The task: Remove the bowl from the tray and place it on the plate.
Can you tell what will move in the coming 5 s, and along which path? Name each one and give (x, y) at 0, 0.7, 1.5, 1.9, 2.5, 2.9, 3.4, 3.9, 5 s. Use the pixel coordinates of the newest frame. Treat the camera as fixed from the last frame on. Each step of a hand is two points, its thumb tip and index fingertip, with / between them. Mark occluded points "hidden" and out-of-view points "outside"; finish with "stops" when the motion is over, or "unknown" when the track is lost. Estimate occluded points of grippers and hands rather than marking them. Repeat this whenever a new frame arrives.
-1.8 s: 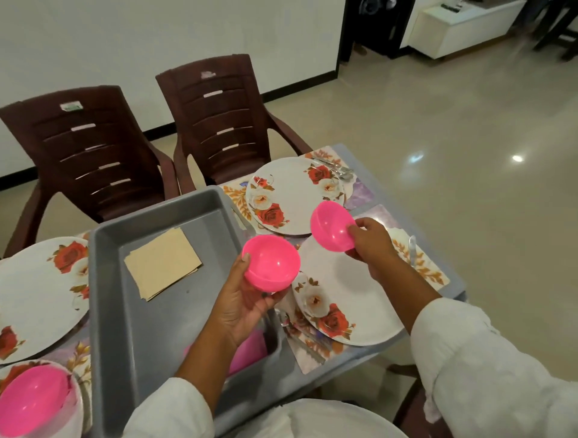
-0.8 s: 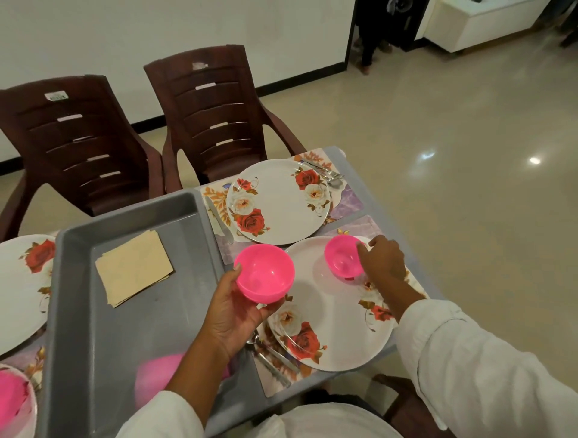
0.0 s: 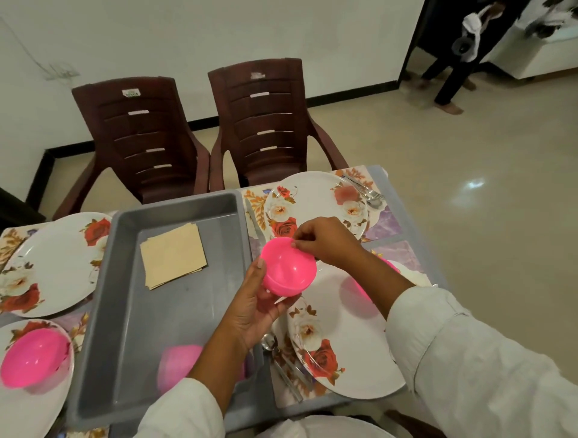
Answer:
pink plastic bowl: (287, 266) (276, 237) (291, 225) stops
pink plastic bowl: hidden (262, 265) (229, 267) (230, 266) (229, 270) (164, 280) (42, 281) (14, 273) outside
left hand: (276, 263)/(275, 258) (254, 247)/(258, 248) (213, 264)/(219, 261) (216, 262)/(222, 259) (215, 268)/(221, 268) (133, 283)/(150, 280) (4, 299)/(8, 298) outside/(4, 290) (6, 277)/outside
right hand: (295, 242)/(292, 238) (284, 218)/(280, 217) (308, 228)/(313, 227) (303, 229)/(312, 230) (237, 233)/(244, 242) (176, 259)/(175, 254) (51, 266)/(57, 267) (33, 262)/(50, 258) (30, 266)/(44, 257)

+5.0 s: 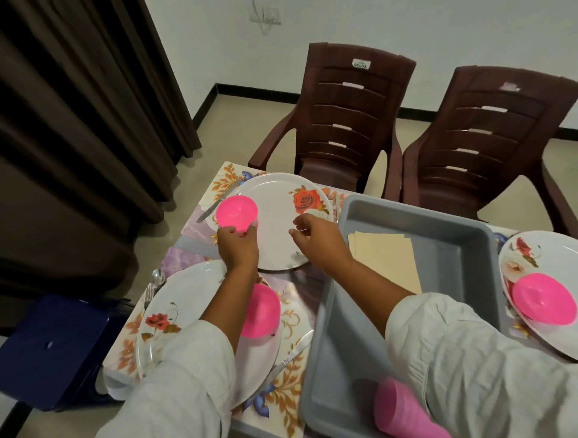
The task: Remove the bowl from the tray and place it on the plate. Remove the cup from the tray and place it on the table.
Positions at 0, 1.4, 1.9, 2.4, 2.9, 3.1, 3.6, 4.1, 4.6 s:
translucent pink cup: hidden hidden (448, 375) (445, 390) (412, 346) (394, 315) (370, 272) (305, 251) (296, 283)
translucent pink cup: (406, 414) (412, 400) (422, 369) (410, 372) (391, 341) (382, 328) (370, 289) (367, 290) (370, 294)
left hand: (252, 222)/(237, 228) (415, 397)/(400, 379) (462, 392)/(449, 393) (465, 410)/(408, 338) (425, 359)/(383, 302) (408, 323)/(372, 277) (374, 270)/(350, 247) (292, 235)/(272, 222) (304, 290)/(279, 251)
right hand: (291, 228)/(295, 221) (424, 437)/(415, 386) (431, 420)/(433, 350) (418, 429)/(422, 340) (390, 383)/(390, 301) (371, 340)/(376, 277) (349, 311)/(373, 252) (347, 296)/(377, 247) (351, 302)/(380, 255)

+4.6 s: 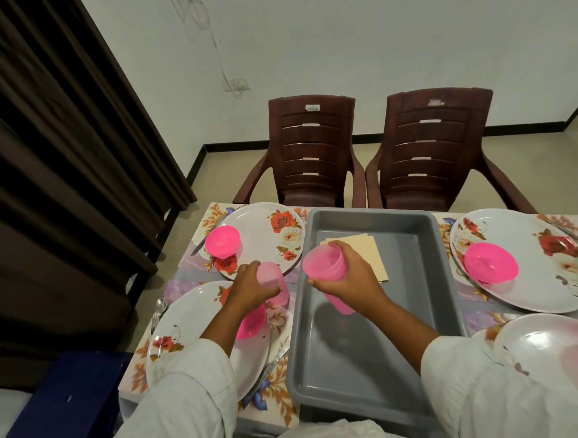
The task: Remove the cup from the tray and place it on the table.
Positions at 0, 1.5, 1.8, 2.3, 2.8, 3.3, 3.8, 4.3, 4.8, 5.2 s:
translucent pink cup: (324, 263) (526, 312) (553, 318) outside outside outside outside outside stops
translucent pink cup: (332, 280) (528, 353) (550, 360) outside outside outside outside outside outside outside
left hand: (281, 289)/(258, 262) outside/(520, 297) outside/(554, 304) outside outside outside outside outside outside outside
right hand: (308, 282)/(328, 243) (547, 319)/(522, 293) (562, 323)/(549, 305) outside outside outside outside outside outside outside

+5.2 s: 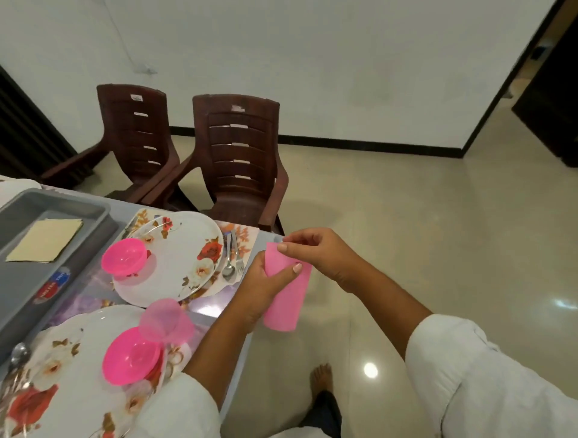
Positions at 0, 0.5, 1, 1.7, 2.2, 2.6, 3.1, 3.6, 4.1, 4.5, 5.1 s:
translucent pink cup: hidden hidden (224, 150) (90, 194) (66, 259) (73, 268) stops
translucent pink cup: (286, 287) (270, 195) (250, 176) (149, 223) (129, 236) (119, 249) (122, 219) (201, 137) (266, 68) (249, 56) (186, 56)
left hand: (300, 265)/(285, 252) (272, 174)/(270, 177) (250, 150)/(226, 169) (155, 203)/(131, 236) (136, 216)/(110, 250) (129, 230)/(102, 264) (131, 199)/(101, 235) (210, 132)/(186, 146) (272, 65)/(253, 62) (254, 53)/(236, 50) (189, 54)/(175, 50)
right hand: (280, 245)/(282, 244) (259, 160)/(258, 169) (219, 126)/(212, 132) (87, 187)/(63, 174) (67, 256)/(36, 251) (83, 267)/(47, 264) (84, 218)/(80, 227) (208, 132)/(184, 137) (265, 62)/(250, 61) (247, 48)/(236, 50) (181, 51)/(172, 55)

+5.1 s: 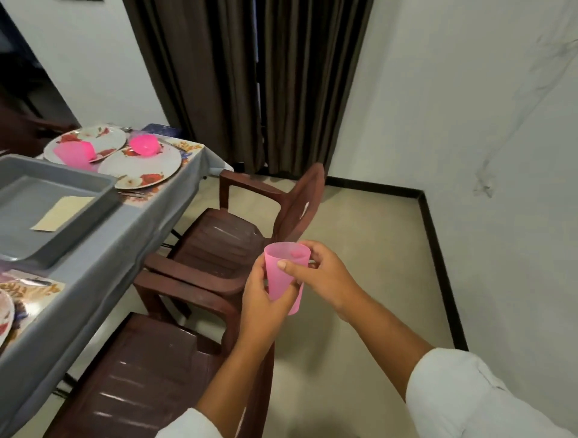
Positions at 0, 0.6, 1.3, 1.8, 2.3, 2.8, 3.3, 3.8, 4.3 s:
translucent pink cup: (286, 274) (296, 154) (267, 124) (249, 100) (200, 105) (148, 106) (129, 124) (128, 127) hidden
left hand: (299, 277)/(281, 248) (302, 150)/(279, 144) (276, 117)/(261, 122) (261, 97)/(244, 104) (214, 107)/(202, 114) (174, 110)/(163, 118) (156, 111)/(150, 122) (153, 113)/(150, 124) (157, 118)/(153, 128)
right hand: (279, 262)/(292, 243) (300, 130)/(298, 132) (269, 108)/(266, 108) (255, 85)/(244, 89) (205, 96)/(193, 92) (154, 102)/(138, 94) (136, 117)/(114, 114) (136, 117)/(111, 119) (129, 98)/(117, 99)

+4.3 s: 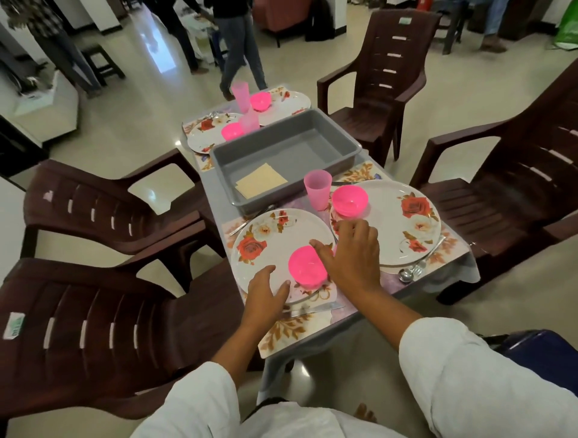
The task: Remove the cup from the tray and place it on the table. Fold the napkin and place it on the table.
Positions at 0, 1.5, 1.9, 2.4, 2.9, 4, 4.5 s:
left hand: (289, 280)/(275, 265) (256, 259)/(252, 249) (264, 233)/(256, 223) (244, 190)/(240, 185) (247, 184)/(248, 182) (248, 169)/(252, 170) (250, 183)/(251, 182)
right hand: (314, 240)/(339, 230) (271, 255)/(284, 240) (285, 220)/(291, 211) (268, 185)/(265, 181) (268, 189)/(273, 191) (263, 184)/(273, 185) (276, 172)/(277, 166)

